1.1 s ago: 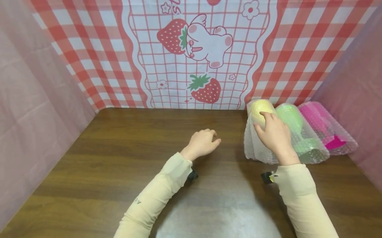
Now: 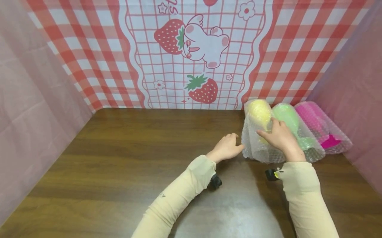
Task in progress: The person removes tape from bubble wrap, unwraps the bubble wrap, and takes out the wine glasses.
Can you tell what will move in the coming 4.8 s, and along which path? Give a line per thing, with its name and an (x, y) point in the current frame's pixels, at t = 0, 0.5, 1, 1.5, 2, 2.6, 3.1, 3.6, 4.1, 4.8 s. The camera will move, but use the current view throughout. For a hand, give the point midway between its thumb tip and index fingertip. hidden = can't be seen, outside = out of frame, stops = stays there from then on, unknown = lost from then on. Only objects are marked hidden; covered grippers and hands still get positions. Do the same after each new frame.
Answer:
yellow plastic wine glass: (261, 119) (262, 119) (258, 120) (250, 122) (240, 124) (235, 126) (230, 128) (221, 129) (212, 130) (207, 133)
clear bubble wrap sheet: (261, 134) (260, 134) (257, 135) (250, 137) (240, 139) (232, 141) (225, 144) (217, 145) (209, 146) (207, 150)
left hand: (244, 140) (248, 143) (243, 141) (236, 137) (232, 136) (222, 135) (215, 134) (208, 134) (201, 133) (198, 129)
right hand: (268, 124) (267, 126) (264, 126) (259, 126) (250, 128) (242, 127) (236, 131) (230, 131) (221, 132) (218, 135)

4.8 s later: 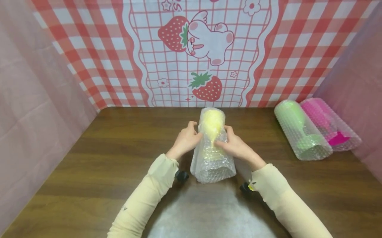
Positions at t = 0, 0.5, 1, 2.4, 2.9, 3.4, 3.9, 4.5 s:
right hand: (223, 134) (222, 136) (221, 137) (213, 129) (214, 129) stops

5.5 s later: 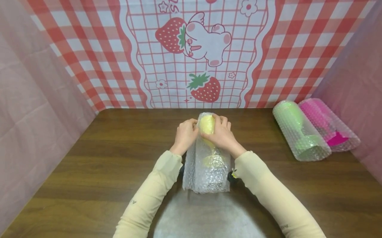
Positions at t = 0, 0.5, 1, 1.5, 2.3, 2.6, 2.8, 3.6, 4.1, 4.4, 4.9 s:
left hand: (200, 124) (199, 124) (195, 124) (196, 122) (195, 118) (194, 119) (193, 118) (199, 119) (194, 119) (188, 121) (187, 123)

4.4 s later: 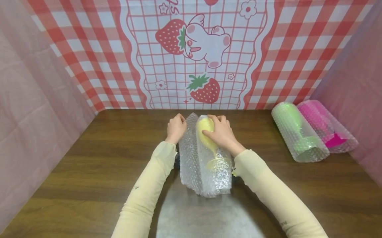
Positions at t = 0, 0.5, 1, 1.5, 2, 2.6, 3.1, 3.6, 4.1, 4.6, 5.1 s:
yellow plastic wine glass: (210, 138) (211, 139) (212, 139) (212, 140) (212, 139) (214, 139) (217, 138) stops
left hand: (188, 121) (187, 124) (183, 125) (179, 126) (175, 124) (174, 124) (172, 124) (171, 126) (175, 123) (180, 123) (177, 125)
right hand: (209, 122) (211, 123) (212, 123) (216, 123) (220, 123) (225, 124) (230, 125) (234, 127) (235, 123) (220, 127) (225, 126)

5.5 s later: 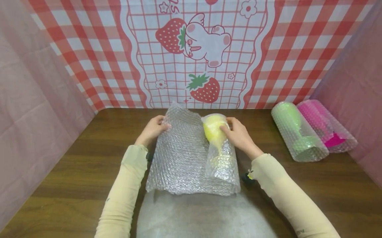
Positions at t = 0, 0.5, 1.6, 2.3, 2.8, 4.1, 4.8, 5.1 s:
yellow plastic wine glass: (217, 136) (217, 135) (220, 136) (226, 137) stops
left hand: (173, 123) (167, 121) (158, 124) (158, 123) (159, 120) (153, 127) (152, 126) (150, 126)
right hand: (227, 122) (232, 122) (239, 131) (240, 131) (241, 122) (251, 130) stops

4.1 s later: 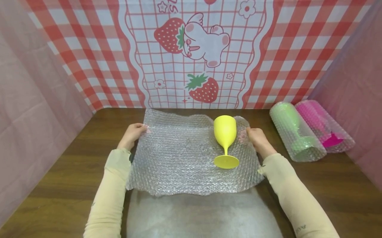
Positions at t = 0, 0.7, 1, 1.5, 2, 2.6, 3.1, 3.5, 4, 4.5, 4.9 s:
yellow plastic wine glass: (226, 138) (226, 138) (226, 138) (226, 138) (226, 138) (226, 138) (225, 139) (226, 139) (223, 136) (213, 125) (201, 120)
left hand: (151, 127) (150, 126) (148, 126) (147, 121) (178, 115) (217, 125) (223, 128) (225, 130) (224, 127) (215, 117) (201, 113)

